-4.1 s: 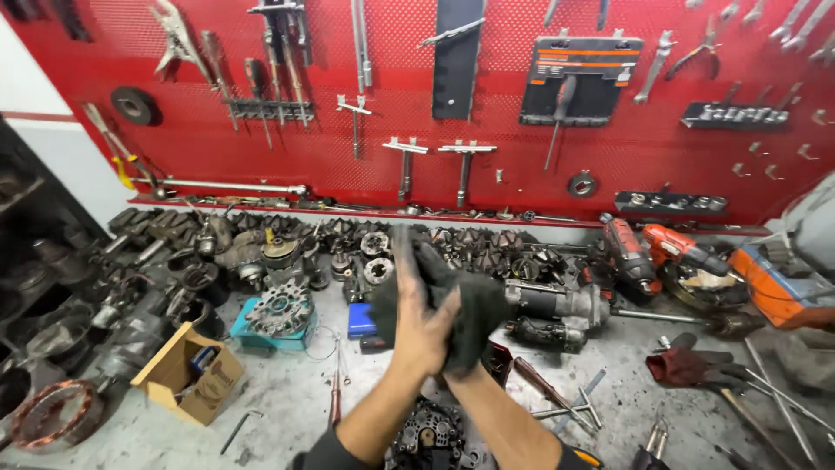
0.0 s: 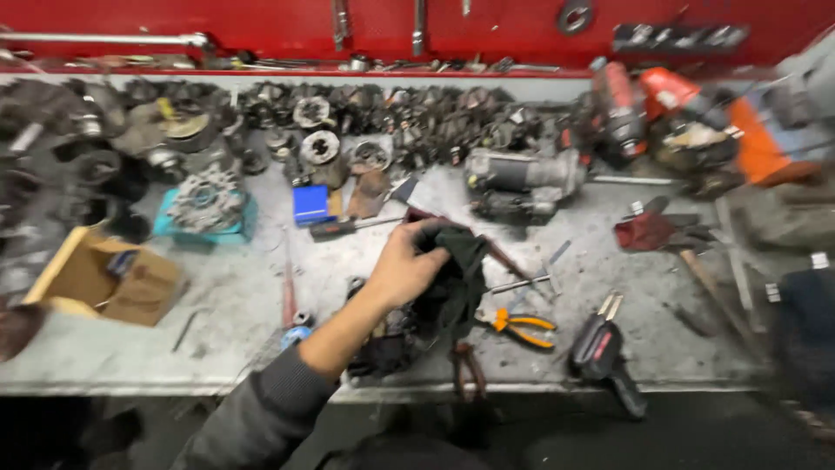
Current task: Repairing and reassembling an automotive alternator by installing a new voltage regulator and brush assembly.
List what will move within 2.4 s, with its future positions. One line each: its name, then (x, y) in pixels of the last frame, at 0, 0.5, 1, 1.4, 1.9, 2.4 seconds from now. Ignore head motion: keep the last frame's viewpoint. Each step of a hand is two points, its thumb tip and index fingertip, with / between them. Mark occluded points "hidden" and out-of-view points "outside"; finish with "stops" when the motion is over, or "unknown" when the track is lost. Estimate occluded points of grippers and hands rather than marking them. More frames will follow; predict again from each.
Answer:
dark green rag: (451, 281) (454, 273) (502, 255) (518, 254) (478, 276) (455, 265)
left hand: (444, 257)/(459, 234) (439, 244)/(454, 223) (473, 217)/(475, 205) (508, 286)/(513, 245) (457, 261)/(485, 255) (446, 248)/(449, 238)

